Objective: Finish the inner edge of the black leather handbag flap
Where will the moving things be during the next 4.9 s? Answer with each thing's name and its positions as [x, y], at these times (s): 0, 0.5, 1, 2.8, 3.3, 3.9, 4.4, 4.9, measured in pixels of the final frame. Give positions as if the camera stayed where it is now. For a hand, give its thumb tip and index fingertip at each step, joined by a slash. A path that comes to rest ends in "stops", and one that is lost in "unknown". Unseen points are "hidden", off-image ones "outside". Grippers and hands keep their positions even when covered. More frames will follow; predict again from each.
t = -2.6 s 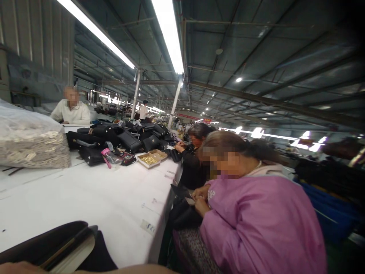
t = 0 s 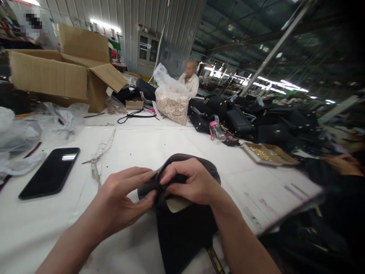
black leather handbag with gold clasp: [184, 211] [185, 212] [183, 214] hidden hidden [185, 217] [173, 228] [169, 215]

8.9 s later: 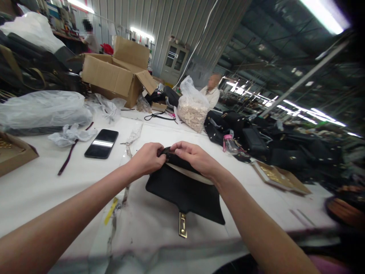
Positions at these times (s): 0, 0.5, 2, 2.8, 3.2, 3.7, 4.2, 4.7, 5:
black leather handbag with gold clasp: [185, 184] [184, 185] [183, 188] [183, 189] [183, 187] [182, 189] [182, 191] [184, 190] [184, 193]
left hand: [165, 156]/[166, 158] [163, 157]/[166, 157] [162, 161]/[165, 156] [162, 162]/[166, 158] [161, 162]/[166, 159] [162, 164]/[166, 161] [162, 163]/[165, 161] [163, 158]/[167, 149] [162, 158]/[167, 149]
right hand: [175, 153]/[171, 150] [169, 155]/[167, 159] [167, 160]/[164, 157] [168, 161]/[163, 156] [168, 161]/[162, 156] [167, 161]/[162, 157] [166, 161]/[163, 156] [168, 160]/[170, 150] [170, 160]/[176, 153]

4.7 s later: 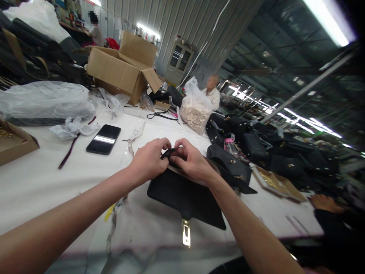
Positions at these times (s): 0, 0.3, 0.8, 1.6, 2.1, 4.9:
black leather handbag with gold clasp: [186, 191] [187, 195] [191, 199] [187, 193] [191, 192] hidden
left hand: [166, 158]/[171, 149] [166, 157]/[171, 149] [173, 163]/[180, 160] [168, 161]/[173, 161] [168, 162]/[173, 163] unknown
right hand: [172, 159]/[175, 150] [174, 160]/[181, 154] [177, 166]/[186, 157] [178, 164]/[173, 161] [177, 164]/[173, 163] unknown

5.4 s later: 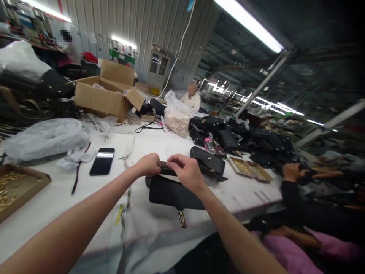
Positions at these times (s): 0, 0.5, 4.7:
black leather handbag with gold clasp: [176, 186] [168, 186] [171, 194]
left hand: [158, 170]/[156, 172] [156, 170]/[154, 173] [152, 190]/[148, 170]
right hand: [168, 162]/[167, 163] [162, 169]/[161, 170] [164, 175]/[161, 174]

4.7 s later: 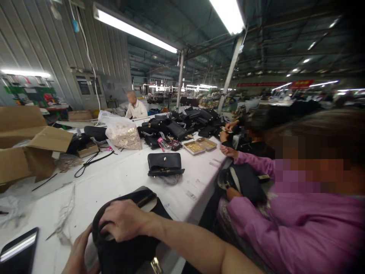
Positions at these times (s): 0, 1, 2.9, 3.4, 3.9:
black leather handbag with gold clasp: [128, 237] [130, 225] [127, 233] [130, 235] [127, 241]
left hand: [103, 252]/[93, 226] [97, 239]/[100, 223] unknown
right hand: [102, 229]/[100, 228] [138, 189]/[141, 189] [100, 231]/[97, 229] [123, 198]/[123, 193] [149, 215]/[144, 186]

